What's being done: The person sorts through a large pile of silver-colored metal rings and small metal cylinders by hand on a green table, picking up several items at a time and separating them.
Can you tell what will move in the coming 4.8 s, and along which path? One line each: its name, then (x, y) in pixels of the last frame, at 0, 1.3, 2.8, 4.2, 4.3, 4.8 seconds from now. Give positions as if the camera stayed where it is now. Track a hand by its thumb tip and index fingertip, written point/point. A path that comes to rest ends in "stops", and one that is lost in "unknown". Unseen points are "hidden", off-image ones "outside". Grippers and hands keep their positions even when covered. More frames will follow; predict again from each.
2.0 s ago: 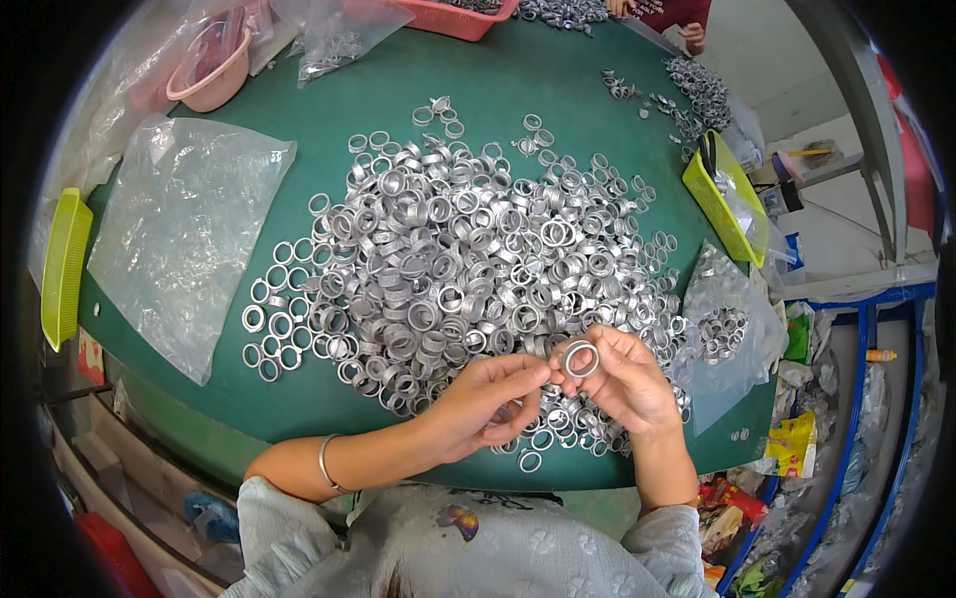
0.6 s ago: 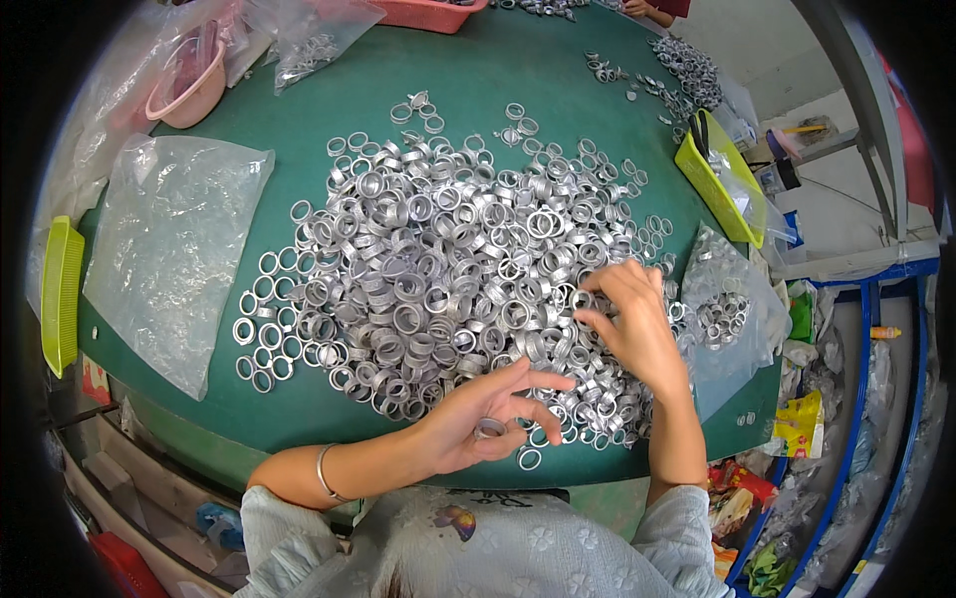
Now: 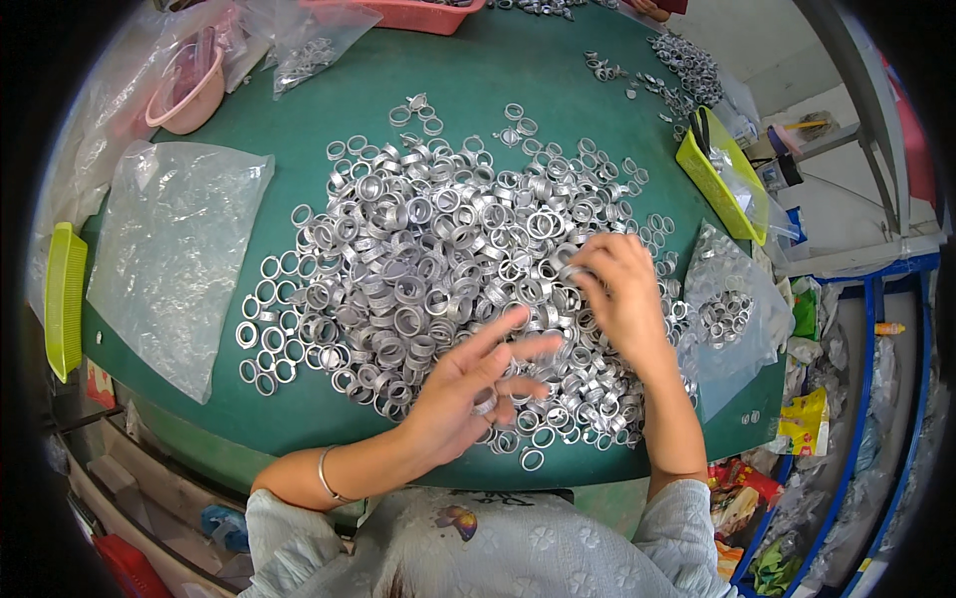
thin silver ring: (484, 401) (487, 421) (485, 417) stops
bunch of silver rings: hidden hidden (565, 337) (509, 383) (502, 364) (508, 388)
wide silver ring: hidden hidden hidden (514, 260) (520, 349) (514, 387)
left hand: (506, 345)/(536, 327) (523, 401)/(555, 375) (523, 375)/(551, 349) (506, 358)/(539, 332) (507, 343)/(536, 330) (506, 361)/(544, 352)
right hand: (580, 281)/(578, 261) (588, 263)/(598, 233) (557, 328)/(540, 316) (521, 272)/(513, 245) (538, 310)/(520, 284) (544, 254)/(545, 245)

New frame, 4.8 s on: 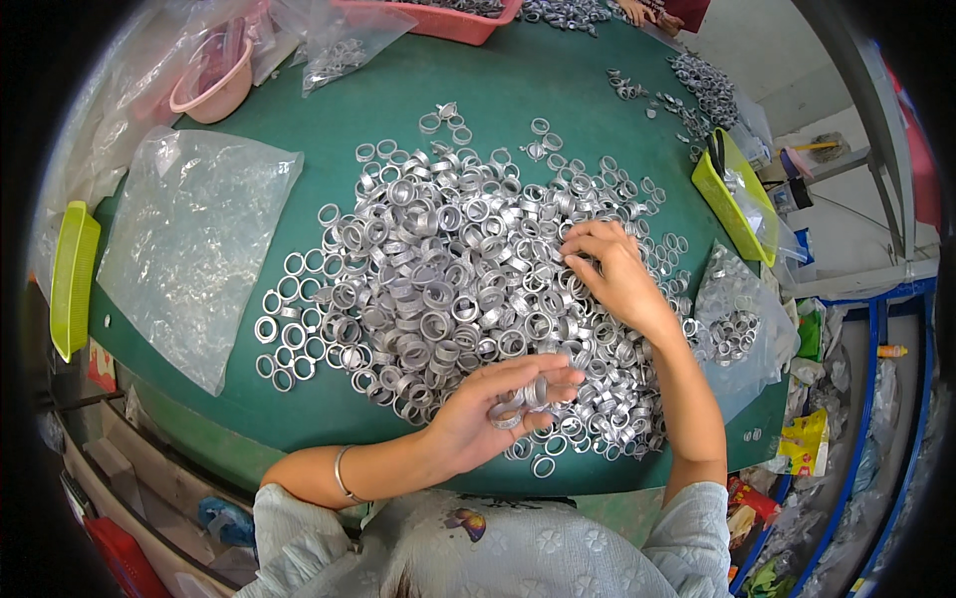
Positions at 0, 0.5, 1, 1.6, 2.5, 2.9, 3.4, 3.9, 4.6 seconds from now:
thin silver ring: (505, 414) (513, 410) (511, 410) (503, 430) (506, 434) stops
bunch of silver rings: (530, 395) (525, 378) (523, 377) (533, 400) (538, 407) stops
wide silver ring: (536, 393) (534, 373) (532, 373) hidden hidden hidden hidden hidden hidden
wide silver ring: hidden (570, 253) (574, 328) (548, 390) hidden hidden hidden hidden hidden
left hand: (530, 368)/(565, 361) (519, 349)/(566, 330) (521, 348)/(560, 327) (538, 377)/(565, 365) (544, 385)/(573, 374) stops
right hand: (568, 266)/(569, 258) (567, 266)/(569, 259) (584, 340)/(575, 331) (553, 263)/(560, 252) (529, 280)/(526, 256) (524, 263)/(514, 227) (541, 339)/(523, 307) (503, 251)/(499, 230) (543, 274)/(544, 260)

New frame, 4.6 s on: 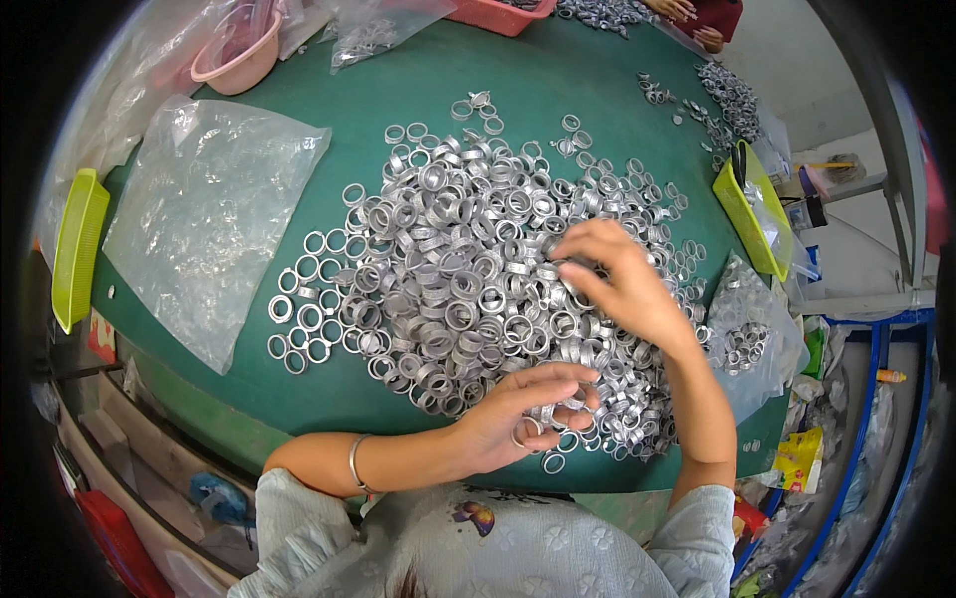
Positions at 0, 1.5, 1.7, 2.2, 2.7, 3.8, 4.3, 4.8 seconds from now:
wide silver ring: hidden hidden (609, 251) (572, 356) hidden hidden hidden hidden
wide silver ring: hidden hidden hidden hidden hidden hidden (539, 303) (569, 385)
left hand: (567, 385)/(591, 378) (569, 384)/(588, 388) (566, 383)/(585, 386) (555, 359)/(583, 369) (562, 375)/(589, 377) (583, 406)/(594, 402) (593, 408)/(604, 402) (545, 343)/(600, 383)
right hand: (568, 273)/(569, 259) (556, 301)/(557, 266) (605, 264)/(617, 244) (584, 357)/(582, 334) (588, 301)/(582, 289) (572, 296)/(566, 272) (550, 310)/(550, 305) (581, 382)/(582, 360)

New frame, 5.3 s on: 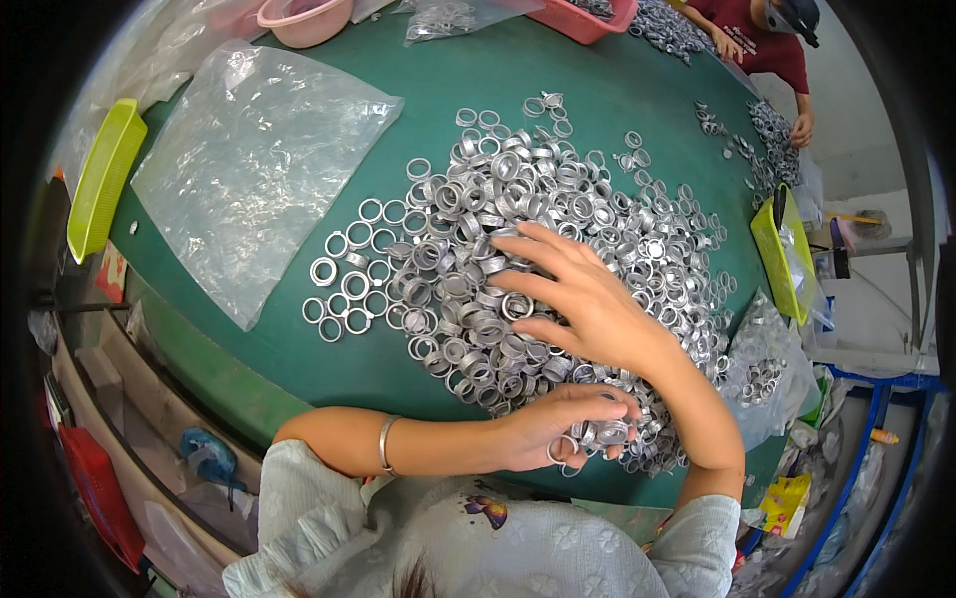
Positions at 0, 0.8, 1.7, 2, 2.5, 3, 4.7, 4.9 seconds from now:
thin silver ring: (562, 450) (563, 449) (564, 450) (563, 445) (563, 437) (559, 419) (559, 437) (560, 437)
bunch of silver rings: (602, 434) (604, 430) (605, 428) (604, 421) (602, 410) (600, 380) (602, 406) (603, 405)
pair of wide silver rings: hidden hidden (543, 222) (522, 233) (604, 271) (620, 358) hidden hidden
right hand: (526, 330)/(504, 283) (561, 311)/(555, 286) (551, 238)/(559, 227) (531, 245)/(534, 231) (604, 291)/(597, 280) (615, 258)/(609, 241) (588, 261)/(587, 241) (593, 260)/(594, 241)

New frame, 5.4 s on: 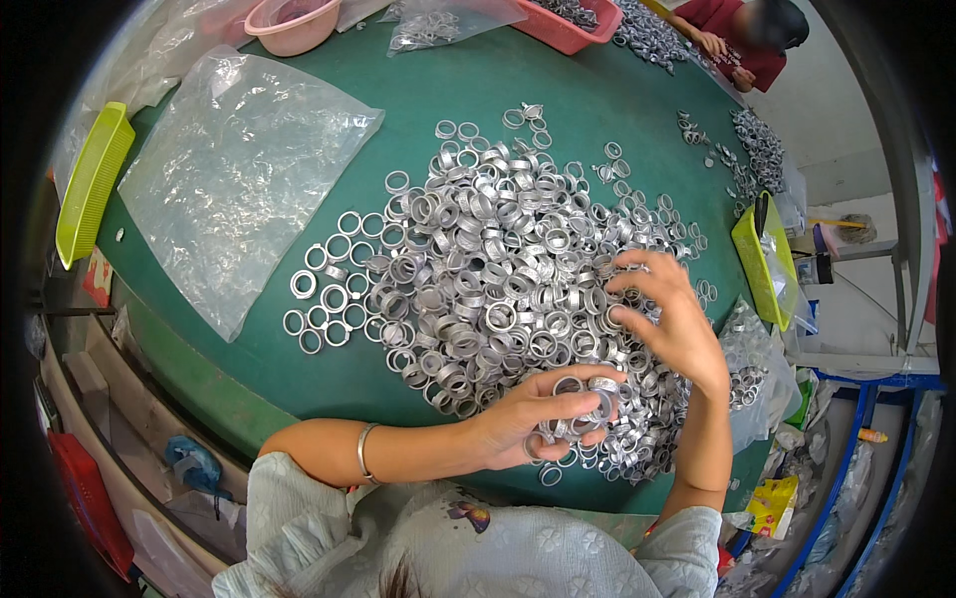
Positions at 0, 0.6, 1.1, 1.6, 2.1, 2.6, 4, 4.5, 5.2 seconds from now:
wide silver ring: hidden (598, 223) (586, 219) (523, 203) (502, 244) (635, 325) hidden hidden hidden
left hand: (590, 397)/(620, 375) (595, 398)/(620, 380) (592, 404)/(620, 384) (599, 398)/(625, 377) (604, 394)/(628, 377) (575, 374)/(604, 358) (771, 346)/(750, 329) (611, 431)/(642, 411) (570, 377)/(596, 349)
right hand: (621, 309)/(620, 287) (595, 241)/(587, 208) (600, 200)/(568, 186) (515, 220)/(524, 195) (511, 246)/(512, 245) (658, 303)/(633, 292) (713, 450)/(728, 424) (674, 446)/(679, 436) (662, 439)/(673, 438)

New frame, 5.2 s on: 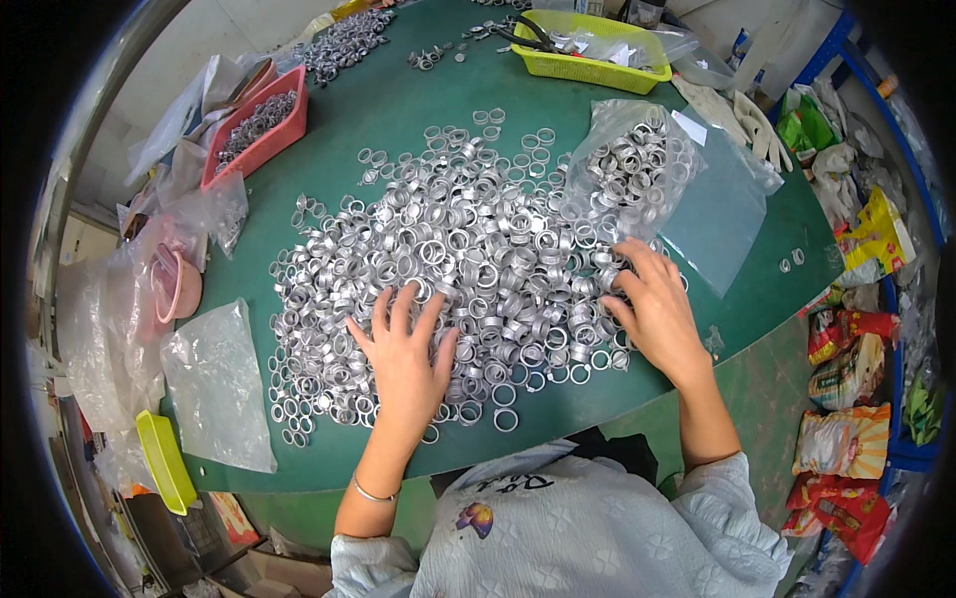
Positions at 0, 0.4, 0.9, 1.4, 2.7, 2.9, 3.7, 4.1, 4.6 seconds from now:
small cluster of silver rings: hidden hidden hidden hidden (401, 390) (408, 470) (348, 412) (323, 422) (315, 426)
left hand: (450, 334)/(440, 299) (479, 353)/(474, 314) (410, 325)/(384, 285) (352, 381)/(338, 355) (364, 449)/(354, 432) (391, 437)/(413, 428) (366, 424)/(334, 404) (322, 425)/(306, 417) (313, 435)/(297, 418)
right hand: (610, 301)/(623, 290) (563, 291)/(563, 265) (540, 340)/(524, 304) (519, 351)/(500, 320) (413, 405)/(392, 381) (400, 441)/(371, 423) (352, 360)/(312, 340) (379, 364)/(360, 351) (341, 350)/(309, 333)

